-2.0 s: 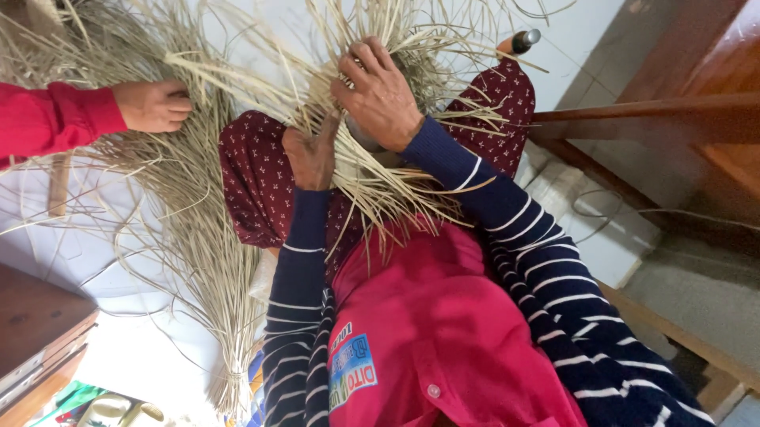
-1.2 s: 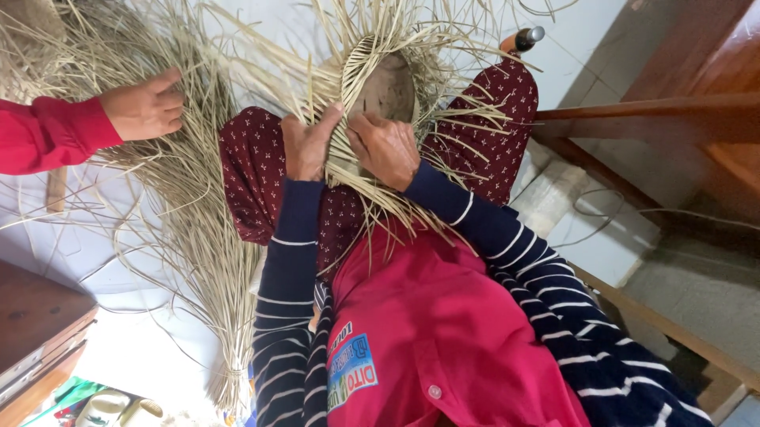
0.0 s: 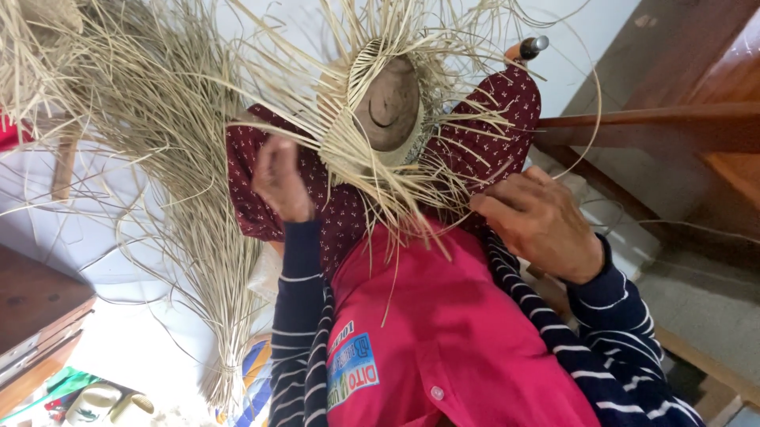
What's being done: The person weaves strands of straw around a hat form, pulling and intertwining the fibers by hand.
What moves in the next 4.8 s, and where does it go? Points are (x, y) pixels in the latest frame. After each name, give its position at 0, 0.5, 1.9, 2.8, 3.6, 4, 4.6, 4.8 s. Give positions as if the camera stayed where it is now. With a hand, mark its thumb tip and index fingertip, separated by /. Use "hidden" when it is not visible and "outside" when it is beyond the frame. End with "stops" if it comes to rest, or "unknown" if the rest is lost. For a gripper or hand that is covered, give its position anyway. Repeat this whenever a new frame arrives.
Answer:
partly woven straw hat on a wooden form: (378, 104) (378, 104) (378, 104) (378, 104) (378, 104) (378, 104) (356, 90) (357, 86)
single long straw strand: (593, 136) (527, 108) (540, 105) (467, 78) (495, 124) (400, 141) (299, 161) hidden
left hand: (289, 140)/(284, 141) (432, 172)/(435, 175) (442, 168)/(443, 178) (439, 214)/(452, 210) (195, 140)/(206, 134) (201, 175)/(207, 169) (270, 173)/(274, 173) (267, 179)/(266, 173)
right hand: (482, 208)/(485, 213) (443, 173)/(455, 176) (445, 169)/(459, 184) (462, 233)/(458, 255) outside (466, 139)/(449, 124) (333, 136)/(342, 132) (332, 137)/(341, 135)

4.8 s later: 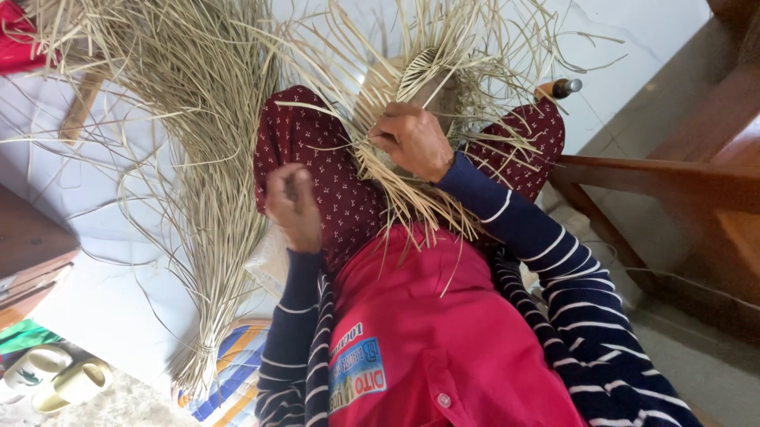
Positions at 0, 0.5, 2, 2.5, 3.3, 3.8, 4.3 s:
left hand: (302, 168)/(301, 162) (360, 145)/(360, 141) (326, 178)/(328, 168) (358, 155)/(351, 140) (359, 139)/(355, 138) stops
right hand: (370, 141)/(379, 140) (402, 118)/(401, 125) (366, 146)/(370, 145) (364, 142)/(359, 143) (402, 138)/(408, 145) (367, 144)/(359, 140) (363, 151)/(365, 148)

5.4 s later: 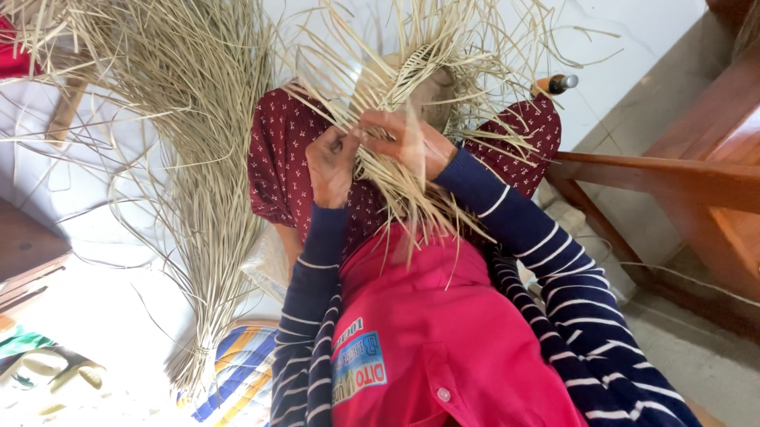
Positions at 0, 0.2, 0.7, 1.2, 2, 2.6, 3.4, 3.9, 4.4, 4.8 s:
partly woven straw hat on a wooden form: (404, 97) (406, 98) (405, 96) (401, 94) (407, 100) (405, 99) (415, 102) (409, 106) (404, 112) (429, 116)
single long straw strand: hidden hidden hidden hidden hidden hidden hidden hidden (462, 221) (455, 191)
left hand: (356, 133)/(358, 136) (359, 134)/(356, 147) (363, 127)/(354, 139) (362, 122)/(361, 124) (363, 124)/(364, 135) (360, 127)/(363, 131) (370, 122)/(365, 118) (369, 132)/(363, 130) (357, 141)/(350, 140) (351, 157)/(322, 144)
right hand: (369, 146)/(362, 131) (387, 140)/(354, 105) (369, 107)/(365, 110) (372, 140)/(370, 127) (410, 164)/(385, 148) (379, 140)/(377, 134) (379, 117)/(381, 108) (384, 141)/(392, 148) (476, 226)/(476, 230) (460, 190)/(458, 192)

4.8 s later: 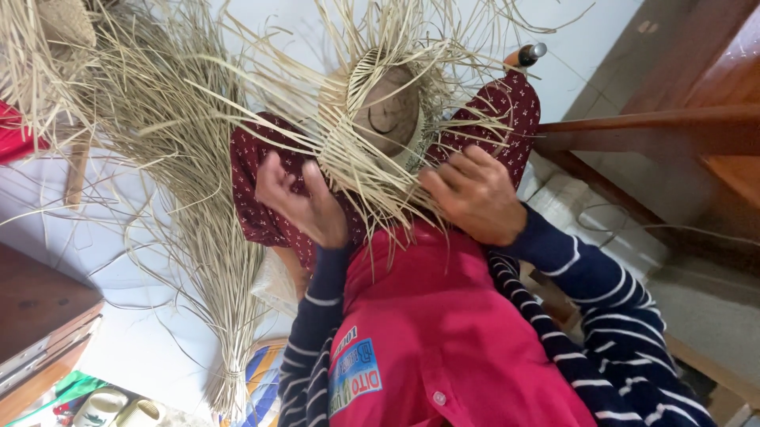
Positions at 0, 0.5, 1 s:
single long straw strand: (420, 178) (391, 207) (455, 115)
left hand: (317, 162)/(289, 155) (386, 187)/(390, 195) (387, 167)/(393, 171)
right hand: (424, 176)/(424, 178) (384, 185)/(396, 191) (382, 179)/(395, 173)

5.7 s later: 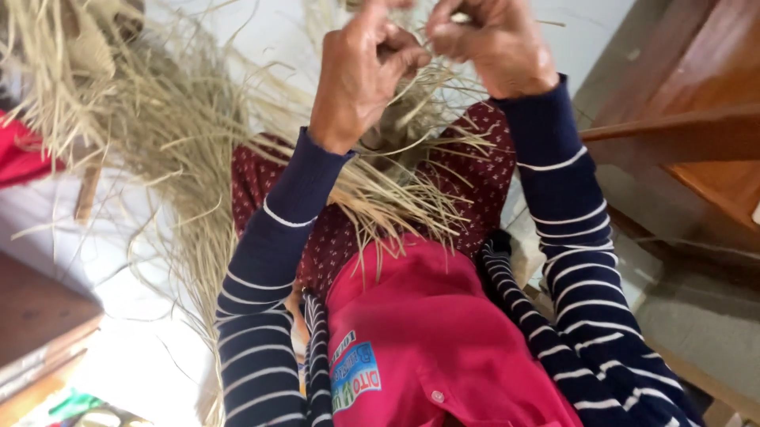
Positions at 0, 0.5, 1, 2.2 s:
single long straw strand: (423, 50) (380, 110) (390, 100) hidden
left hand: (423, 50)/outside (354, 119)/(356, 119) (381, 131)/(382, 140) outside

